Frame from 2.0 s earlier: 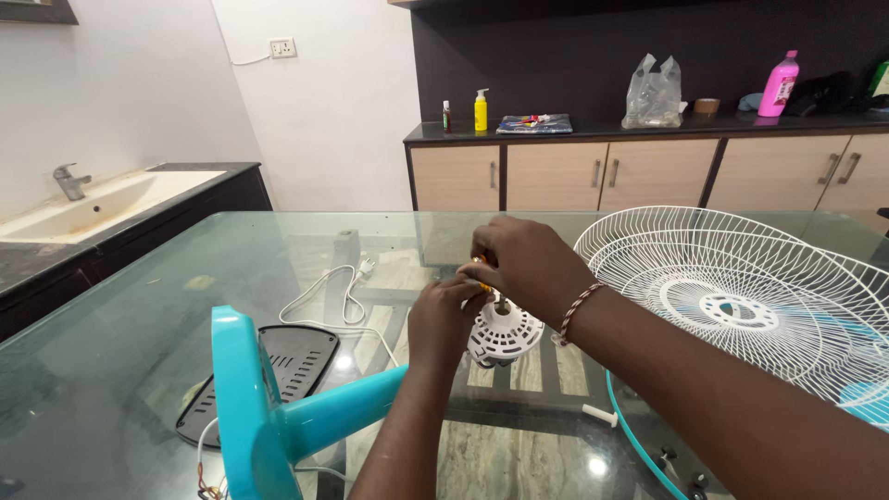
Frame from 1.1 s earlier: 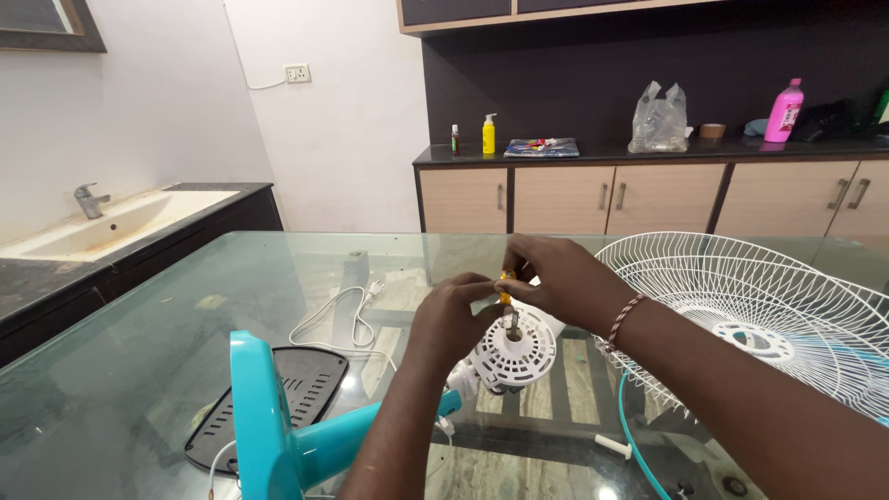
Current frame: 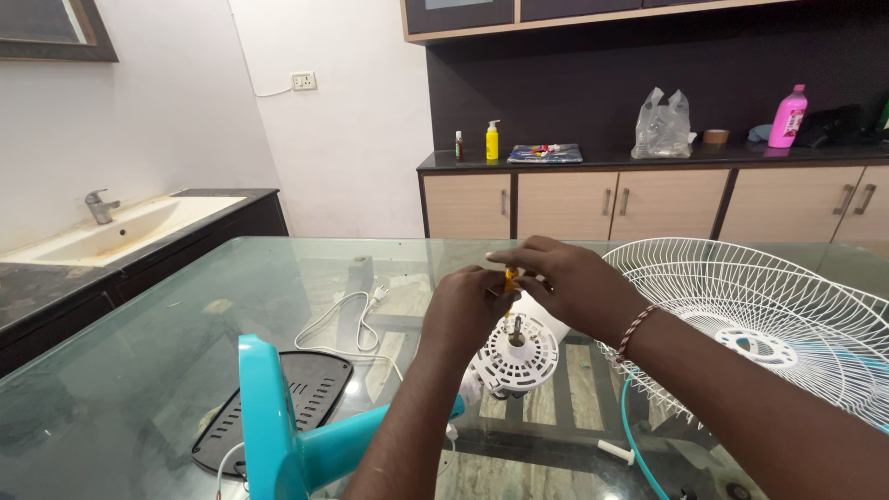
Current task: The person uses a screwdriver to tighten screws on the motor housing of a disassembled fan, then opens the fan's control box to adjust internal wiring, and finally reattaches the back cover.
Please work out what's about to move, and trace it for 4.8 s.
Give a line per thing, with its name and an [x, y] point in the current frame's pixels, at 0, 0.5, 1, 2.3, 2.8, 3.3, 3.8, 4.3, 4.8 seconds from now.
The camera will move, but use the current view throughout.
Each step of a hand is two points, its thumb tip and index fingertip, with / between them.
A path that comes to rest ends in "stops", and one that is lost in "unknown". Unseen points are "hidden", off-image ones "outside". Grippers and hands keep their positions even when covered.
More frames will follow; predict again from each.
left hand: [515, 298]/[508, 283] [519, 300]/[512, 285] [515, 293]/[494, 278] [516, 297]/[496, 275] [514, 296]/[504, 275] [517, 293]/[494, 272] [521, 300]/[509, 284] [523, 306]/[505, 286] [511, 302]/[487, 276]
right hand: [516, 286]/[496, 261] [509, 294]/[526, 279] [510, 289]/[517, 272] [506, 283]/[516, 274] [510, 288]/[501, 273] [508, 290]/[497, 275] [503, 280]/[494, 255] [512, 280]/[501, 270] [511, 284]/[496, 273]

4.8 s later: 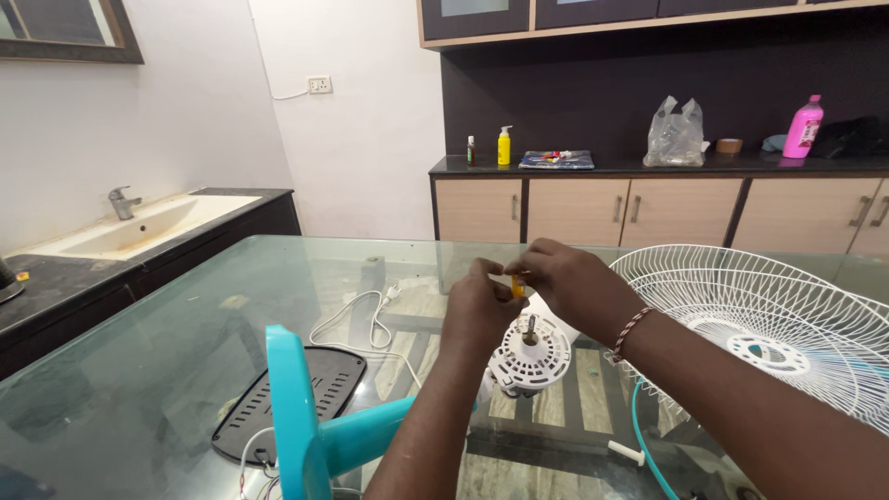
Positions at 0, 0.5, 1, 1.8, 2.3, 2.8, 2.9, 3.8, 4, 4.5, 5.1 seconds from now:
yellow screwdriver: [518, 293] [516, 299] [514, 299] [519, 297] [522, 299] [555, 287] [554, 290] [541, 302] [537, 301] [551, 308] [545, 319]
left hand: [523, 300]/[500, 275] [526, 306]/[512, 294] [520, 311]/[508, 295] [522, 306]/[510, 294] [512, 344]/[503, 314] [527, 369]/[503, 318] stops
right hand: [524, 282]/[510, 271] [508, 288]/[530, 279] [523, 292]/[507, 279] [523, 296]/[526, 281] [523, 291]/[512, 274] [553, 276]/[553, 267] [553, 278]/[554, 269] [539, 297]/[541, 285] [529, 294]/[537, 282] [552, 295]/[555, 289] [545, 311]/[543, 301]

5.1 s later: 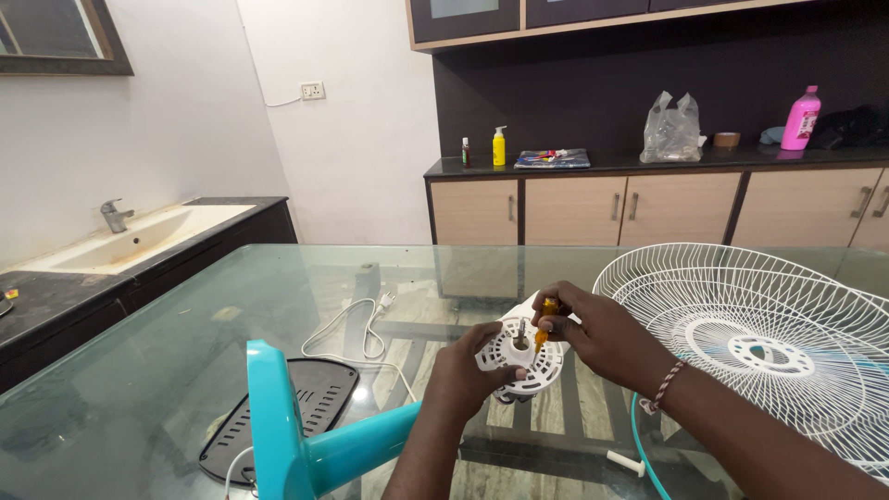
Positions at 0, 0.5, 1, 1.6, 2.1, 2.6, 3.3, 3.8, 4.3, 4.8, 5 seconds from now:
yellow screwdriver: [543, 331] [536, 331] [511, 324] [508, 324] [511, 325] [505, 325] [580, 362] [556, 456] [538, 454] [546, 450] [552, 457]
left hand: [524, 379]/[498, 329] [524, 381]/[497, 328] [524, 379]/[502, 329] [523, 378]/[498, 327] [524, 380]/[498, 329] [524, 378]/[497, 327] [517, 380]/[499, 331] [534, 461]/[526, 435] [512, 453]/[516, 430] [524, 452]/[517, 415] [534, 464]/[539, 438]
right hand: [542, 322]/[540, 311] [528, 325]/[542, 312] [512, 322]/[512, 307] [510, 316]/[506, 303] [513, 316]/[504, 307] [498, 319]/[509, 303] [590, 357]/[598, 358] [561, 452]/[555, 446] [537, 454]/[534, 438] [547, 462]/[542, 430] [560, 473]/[539, 433]

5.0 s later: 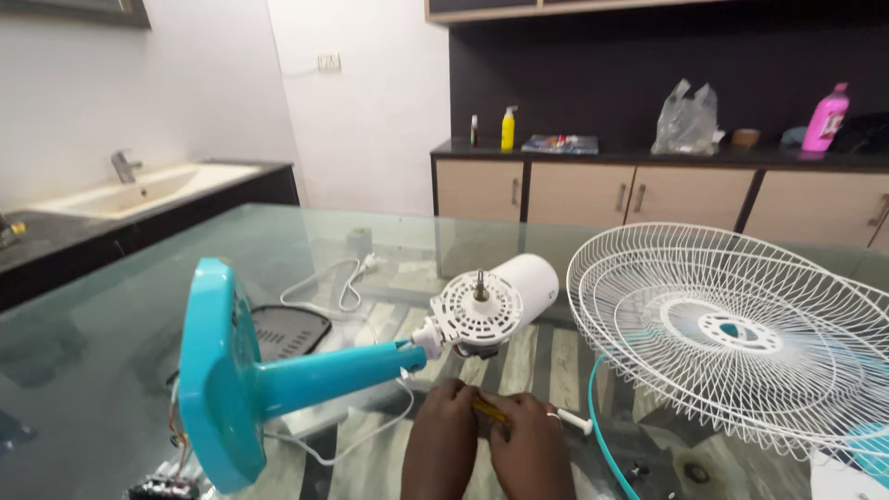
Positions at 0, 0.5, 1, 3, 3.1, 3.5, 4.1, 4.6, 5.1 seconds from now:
yellow screwdriver: [486, 408] [478, 434] stops
teal fan body with white motor: [343, 372] [343, 372] [343, 372] [338, 379] [339, 387] [350, 394] [342, 407] [359, 392] [370, 392]
left hand: [468, 413]/[476, 390] [465, 427]/[474, 397] [466, 419]/[468, 398] [433, 383]/[404, 362] [437, 384]/[407, 364] [446, 390]/[415, 367] [372, 393]/[370, 376] outside/[124, 466] outside/[127, 457]
right hand: [495, 426]/[481, 387] [496, 435]/[496, 401] [527, 411]/[542, 390] unknown

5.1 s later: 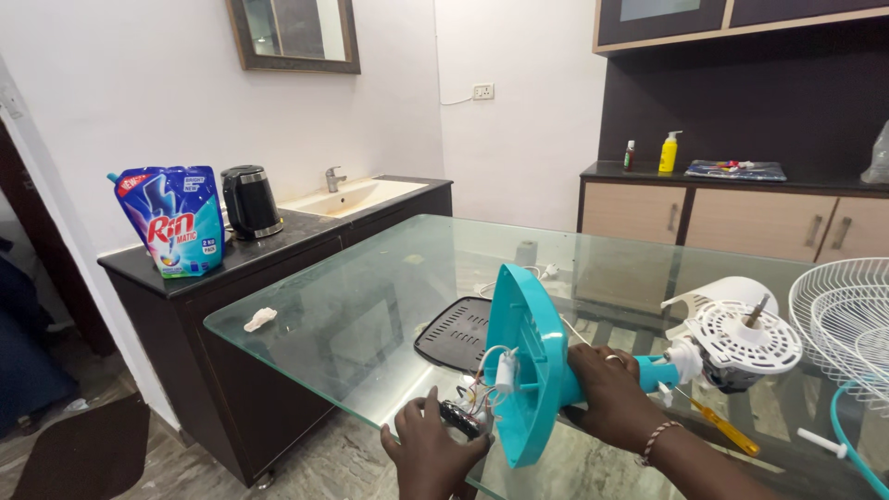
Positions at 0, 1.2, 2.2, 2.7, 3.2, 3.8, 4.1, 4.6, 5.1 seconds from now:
teal fan body with white motor: [611, 378] [615, 378] [610, 375] [624, 371] [626, 354] [654, 342] [666, 344] [655, 365] [670, 377]
black switch block with white buttons: [460, 418] [466, 360] [452, 358] [473, 353] [575, 359] [632, 341] [647, 346] [672, 369] [689, 419]
left hand: [490, 436]/[429, 389] [507, 384]/[448, 317] [499, 362]/[439, 337] [522, 374]/[457, 320] [615, 390]/[551, 334] [677, 374]/[614, 329] [695, 383]/[629, 342] [708, 410]/[636, 342] [696, 476]/[667, 371]
right hand: [563, 414]/[561, 360] [565, 417]/[562, 360] [562, 413]/[559, 357] [582, 408]/[575, 352] [618, 384]/[603, 349] [622, 353]/[612, 331] [641, 359]/[625, 349] [673, 367]/[654, 343] [748, 415]/[772, 397]

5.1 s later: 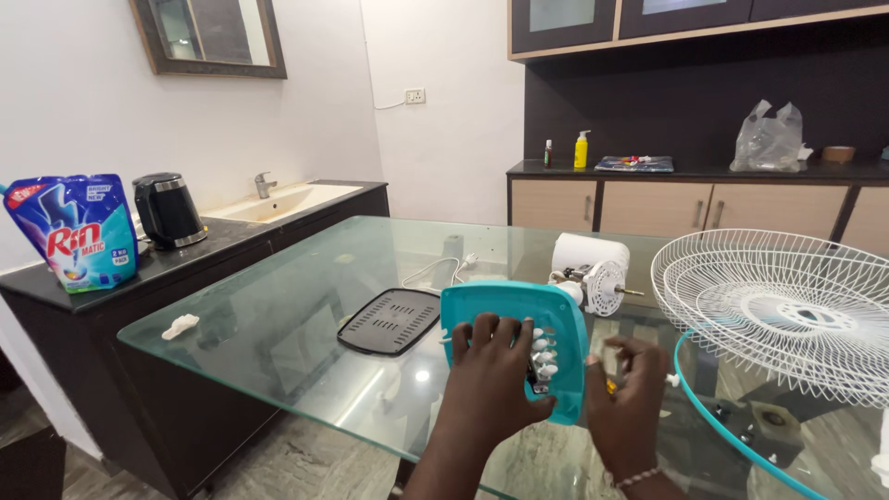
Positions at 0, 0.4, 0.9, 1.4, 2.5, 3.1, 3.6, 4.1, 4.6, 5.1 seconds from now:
teal fan body with white motor: [539, 333] [538, 327] [538, 327] [538, 327] [533, 327] [505, 290] [503, 280] [499, 283] [511, 284] [526, 287]
black switch block with white buttons: [539, 361] [542, 370] [540, 374] [541, 371] [519, 359] [455, 329] [434, 318] [435, 320] [435, 323] [493, 324]
left hand: [548, 408]/[526, 326] [545, 404]/[530, 336] [529, 394]/[515, 378] [528, 381]/[524, 376] [510, 376]/[502, 367] [456, 344]/[446, 336] [440, 334]/[431, 323] [428, 332]/[419, 328] [445, 355]/[425, 334] [488, 357]/[468, 342]
right hand: [589, 355]/[606, 339] [540, 396]/[546, 374] [552, 391]/[536, 392] [543, 397]/[531, 388] [581, 389]/[580, 367] [491, 365]/[486, 345] [473, 371]/[471, 326] [461, 374]/[459, 331] [466, 367]/[484, 324] [520, 361]/[530, 327]

